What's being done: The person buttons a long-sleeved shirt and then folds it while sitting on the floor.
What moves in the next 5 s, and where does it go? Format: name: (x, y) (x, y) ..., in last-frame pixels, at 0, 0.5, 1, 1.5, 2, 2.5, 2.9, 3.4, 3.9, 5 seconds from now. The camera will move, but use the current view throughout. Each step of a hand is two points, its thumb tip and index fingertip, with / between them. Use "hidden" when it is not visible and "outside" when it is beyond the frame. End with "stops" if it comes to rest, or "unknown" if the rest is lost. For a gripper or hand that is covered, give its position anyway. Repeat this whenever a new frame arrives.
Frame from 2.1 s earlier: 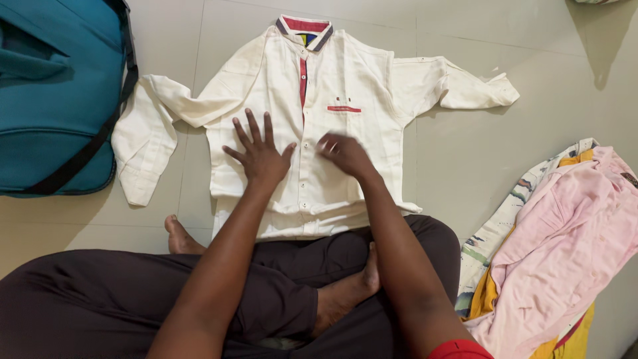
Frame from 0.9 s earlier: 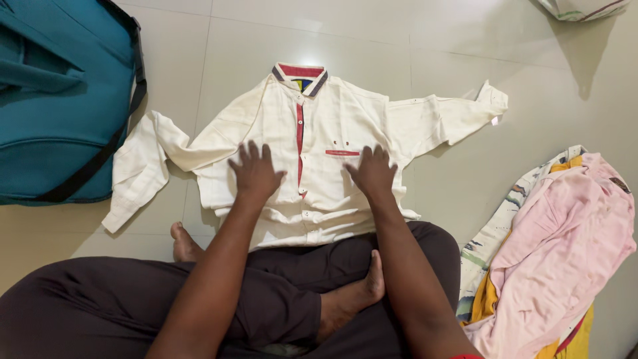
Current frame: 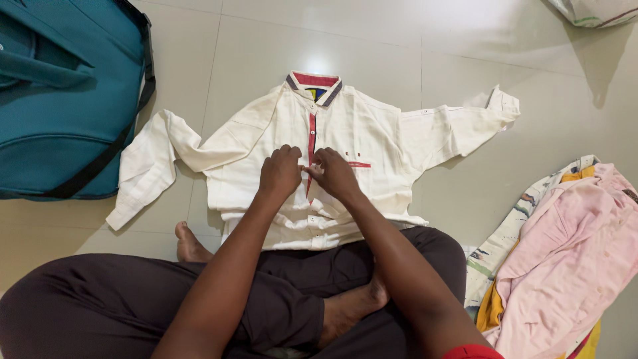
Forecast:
white long-sleeved shirt with red trim: (312, 173) (309, 165) stops
left hand: (303, 167)/(298, 155) (307, 161)/(306, 158) (307, 158)/(305, 158) stops
right hand: (308, 169)/(317, 160) (317, 161)/(321, 152) (321, 156)/(318, 151) (317, 156)/(314, 151) (316, 158)/(312, 154) (310, 152)/(313, 155) (313, 152)/(313, 155) (312, 154)/(314, 153) (318, 155)/(320, 144) (315, 159)/(318, 159)

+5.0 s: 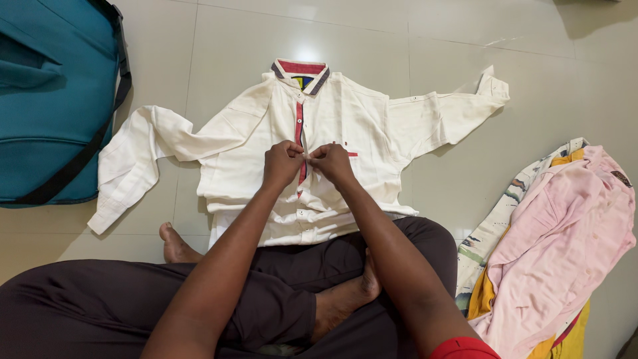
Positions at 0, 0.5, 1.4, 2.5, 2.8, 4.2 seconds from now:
white long-sleeved shirt with red trim: (303, 162) (305, 160) (305, 161) (303, 161) (301, 160) (302, 177)
left hand: (303, 156)/(301, 151) (303, 155)/(301, 152) (305, 154)/(301, 153) (300, 151)/(296, 151) (299, 152)/(290, 144) (285, 162)/(259, 129)
right hand: (309, 160)/(312, 159) (310, 155)/(310, 155) (309, 153)/(310, 155) (305, 157)/(305, 152) (306, 154)/(305, 151) (325, 166)/(350, 128)

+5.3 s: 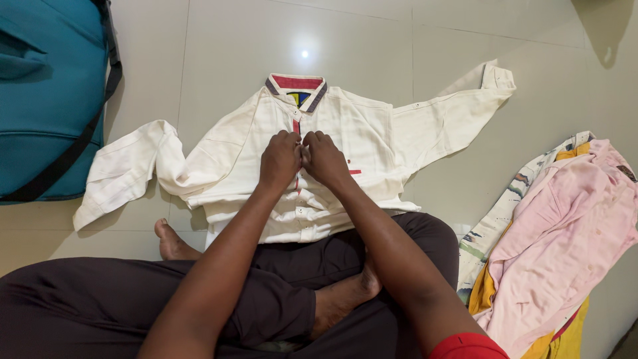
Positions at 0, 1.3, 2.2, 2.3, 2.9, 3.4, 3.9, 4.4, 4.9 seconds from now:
right hand: (301, 153)/(307, 145) (309, 140)/(310, 140) stops

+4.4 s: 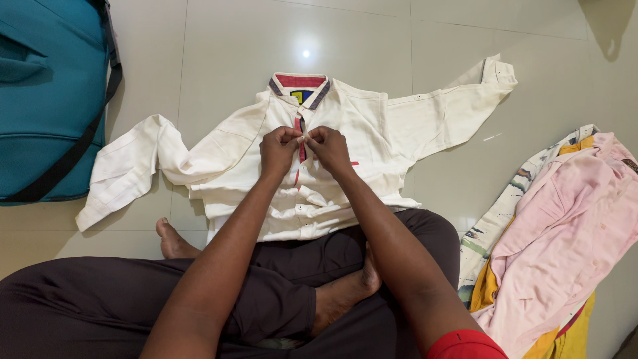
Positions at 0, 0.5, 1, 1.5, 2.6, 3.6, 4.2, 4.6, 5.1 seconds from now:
white long-sleeved shirt with red trim: (301, 170) (301, 170) (301, 169) (301, 169) (301, 168) (294, 149) (274, 117) (273, 113) (299, 114)
left hand: (301, 139)/(299, 135) (300, 138)/(297, 137) (301, 137)/(297, 137) (302, 136)/(298, 137) (292, 136)/(293, 130) (285, 121)/(272, 95) (249, 69)/(229, 49) (233, 55)/(209, 37) (238, 102)/(200, 88)
right hand: (306, 139)/(307, 138) (306, 139)/(306, 138) (308, 137)/(305, 136) (305, 139)/(305, 137) (307, 141)/(308, 136) (416, 112)/(432, 97) (374, 108)/(388, 84) (325, 208)/(308, 171) (413, 134)/(414, 114)

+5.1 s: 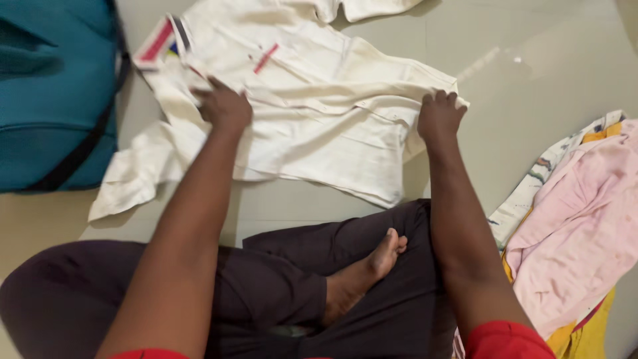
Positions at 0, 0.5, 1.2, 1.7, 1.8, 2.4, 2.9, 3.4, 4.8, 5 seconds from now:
white long-sleeved shirt with red trim: (304, 105) (306, 122) (314, 113) (196, 290) (209, 290) (286, 112) (288, 110) (299, 111) (314, 109) (317, 111)
left hand: (244, 93)/(206, 80) (225, 214)/(197, 157) (64, 149)/(84, 136) (97, 167)/(107, 152) (121, 128)/(113, 113) (204, 93)/(173, 59) (214, 162)/(183, 168) (196, 169)/(192, 159) (238, 153)/(230, 145) (226, 139)/(220, 128)
right hand: (421, 124)/(422, 103) (378, 192)/(375, 175) (431, 175)/(422, 161) outside (376, 318)/(356, 301) (403, 125)/(410, 131) (363, 151)/(385, 131) (447, 148)/(453, 142) (385, 143)/(396, 119) (384, 142)/(398, 112)

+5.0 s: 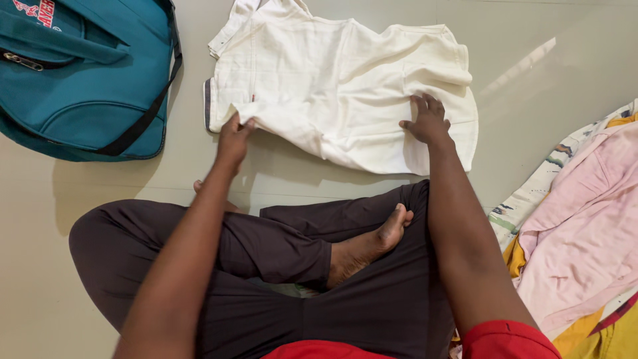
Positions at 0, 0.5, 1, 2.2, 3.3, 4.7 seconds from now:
white long-sleeved shirt with red trim: (334, 98) (338, 87) (337, 107) (331, 92) (334, 95) (346, 89)
left hand: (255, 122)/(251, 114) (190, 112)/(203, 114) (245, 133)/(232, 124) (269, 107)/(251, 85) (325, 91)/(315, 67) (259, 156)/(241, 144)
right hand: (401, 126)/(414, 98) (405, 124)/(421, 96) (420, 108)/(429, 100) (449, 38)/(463, 34) (410, 101)/(419, 80) (368, 155)/(372, 143)

